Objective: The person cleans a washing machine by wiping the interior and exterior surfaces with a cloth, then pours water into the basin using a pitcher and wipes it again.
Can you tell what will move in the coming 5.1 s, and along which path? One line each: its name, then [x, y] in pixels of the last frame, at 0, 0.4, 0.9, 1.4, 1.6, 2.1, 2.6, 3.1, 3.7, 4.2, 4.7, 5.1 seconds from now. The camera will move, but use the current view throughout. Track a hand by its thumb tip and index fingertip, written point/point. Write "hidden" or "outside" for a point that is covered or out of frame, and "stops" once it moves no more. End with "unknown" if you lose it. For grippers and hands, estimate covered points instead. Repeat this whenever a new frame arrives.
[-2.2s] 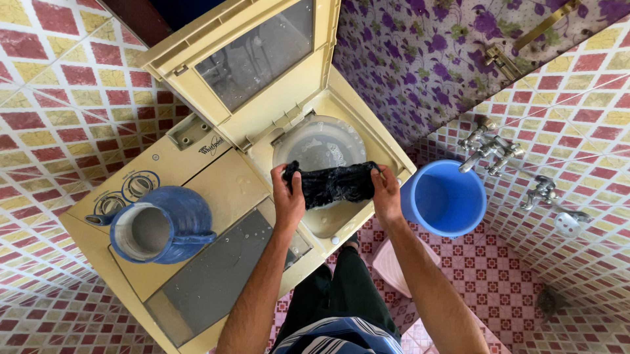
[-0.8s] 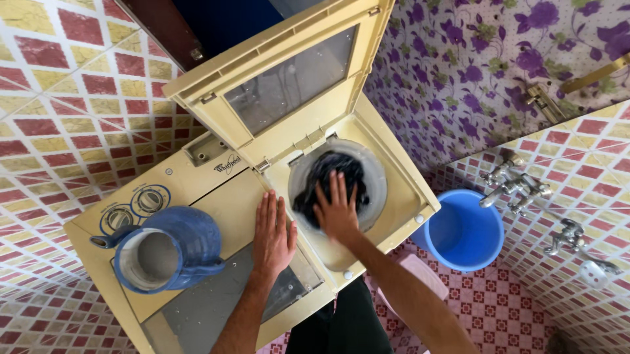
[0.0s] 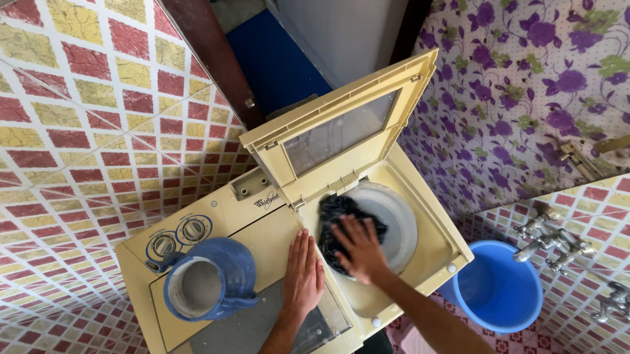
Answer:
black cloth: [348, 229] [339, 213] [374, 274] [337, 245] [322, 254] [349, 289] [405, 262] [407, 229] [394, 212] [433, 237] [407, 189] [380, 217]
left hand: [319, 261]/[309, 236] [315, 261]/[308, 236] [316, 263]/[311, 235] [312, 262]/[305, 237] [305, 267]/[299, 235] [307, 258]/[302, 235] stops
right hand: [336, 256]/[330, 227] [326, 219]/[335, 202] [362, 297]/[354, 272] [338, 258]/[333, 248] [326, 261]/[320, 249] [341, 310]/[337, 282] [385, 277]/[397, 249] [394, 237]/[405, 210] [387, 219]/[393, 196] [419, 240]/[432, 214] [410, 208]/[406, 187] [371, 239]/[368, 218]

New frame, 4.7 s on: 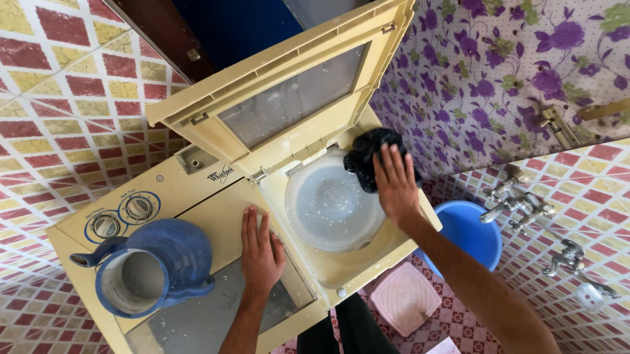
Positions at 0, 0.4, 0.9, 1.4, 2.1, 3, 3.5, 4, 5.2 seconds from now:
black cloth: [379, 158] [350, 187] [326, 188] [301, 201] [344, 220] [350, 179] [371, 244] [335, 267] [404, 216]
right hand: [380, 179]/[378, 155] [339, 211]/[338, 188] [312, 217]/[305, 195] [289, 228]/[284, 204] [333, 247]/[326, 223] [331, 194]/[334, 170] [369, 266]/[368, 250] [324, 294]/[329, 282] [384, 223]/[398, 205]

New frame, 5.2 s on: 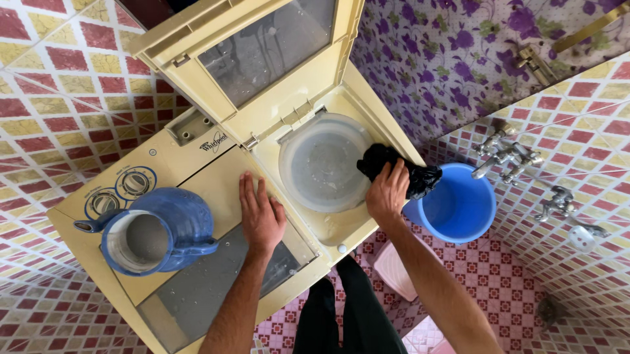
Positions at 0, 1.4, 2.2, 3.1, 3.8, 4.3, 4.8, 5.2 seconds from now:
black cloth: [397, 171] [296, 147] [282, 174] [279, 176] [311, 214] [296, 191] [356, 204] [346, 212]
left hand: [273, 198]/[260, 177] [273, 197]/[261, 175] [270, 196]/[260, 175] [264, 201]/[244, 171] [262, 204]/[250, 174] [263, 204]/[256, 178] stops
right hand: [377, 180]/[390, 162] [291, 175]/[280, 159] [280, 179]/[277, 171] [277, 185]/[270, 172] [310, 240]/[304, 225] [291, 210]/[284, 193] [353, 229]/[354, 217] [332, 232]/[340, 222]

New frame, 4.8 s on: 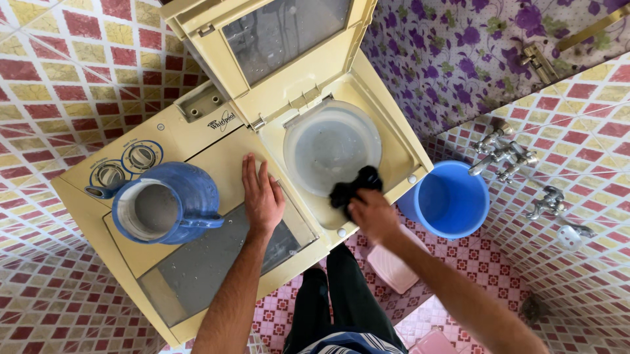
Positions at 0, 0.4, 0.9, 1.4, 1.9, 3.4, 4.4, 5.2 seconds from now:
black cloth: [355, 191] [345, 198] [362, 187] [320, 190] [396, 169] [400, 162] [307, 141] [329, 128]
right hand: [352, 214]/[353, 203] [332, 217]/[339, 208] [350, 212]/[353, 200] [310, 206]/[304, 190] [400, 193]/[396, 182] [387, 182]/[386, 161] [297, 168]/[287, 146] [312, 154]/[301, 134]

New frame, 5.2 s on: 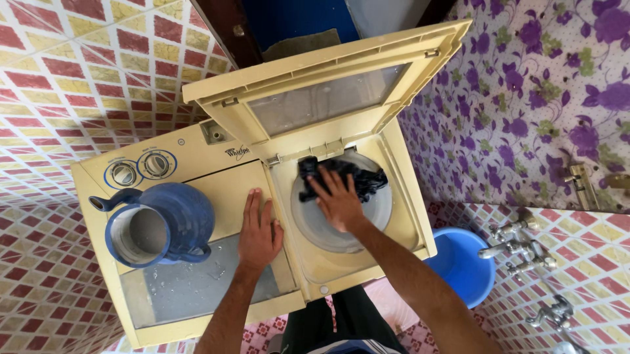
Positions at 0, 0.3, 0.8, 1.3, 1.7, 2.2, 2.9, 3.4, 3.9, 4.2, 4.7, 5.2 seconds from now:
black cloth: [341, 180] [370, 208] [339, 190] [349, 104] [264, 98] [353, 74] [373, 98] [303, 136] [308, 130] [300, 139] [353, 115] [315, 140]
left hand: [275, 222]/[269, 200] [274, 222]/[266, 201] [270, 206]/[254, 185] [207, 105]/[231, 85] [204, 93]/[235, 76] [214, 96]/[236, 72] [211, 94]/[242, 84] [208, 99]/[240, 90] [208, 101]/[239, 91] [209, 99]/[235, 88] [209, 105]/[236, 100] [208, 101]/[233, 92]
right hand: [317, 202]/[312, 178] [342, 222]/[355, 197] [327, 193]/[326, 180] [373, 105]/[379, 83] [247, 111]/[255, 98] [352, 72]/[364, 61] [362, 107]/[385, 84] [304, 133]/[305, 110] [305, 138]/[310, 113] [309, 138]/[306, 116] [380, 96]/[372, 88] [356, 102]/[362, 86]

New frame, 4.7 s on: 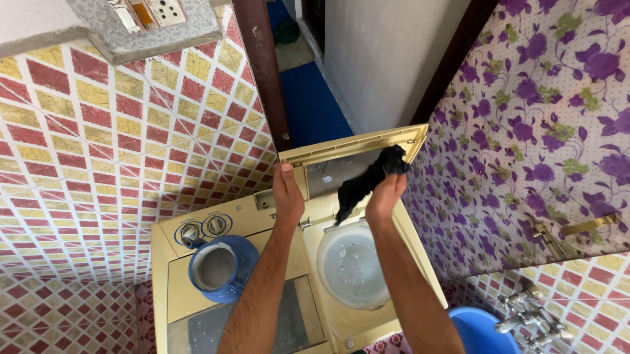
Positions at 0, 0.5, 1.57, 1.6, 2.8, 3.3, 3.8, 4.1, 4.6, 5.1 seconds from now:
black cloth: [372, 178] [350, 188] [406, 148] [410, 149] [331, 187] [373, 156] [478, 174] [444, 156] [363, 152] [368, 173]
left hand: [285, 166]/[296, 166] [283, 165]/[293, 162] [281, 166]/[292, 166] [281, 167]/[293, 167] [288, 168]/[290, 159] [345, 234]/[337, 225] outside outside outside outside
right hand: [390, 164]/[383, 160] [376, 164]/[379, 154] [423, 133]/[427, 122] [427, 135]/[434, 125] [344, 183]/[341, 163] [375, 168]/[379, 148] [484, 178]/[490, 161] [449, 165]/[450, 146] [371, 148]/[366, 129] [376, 168]/[377, 145]

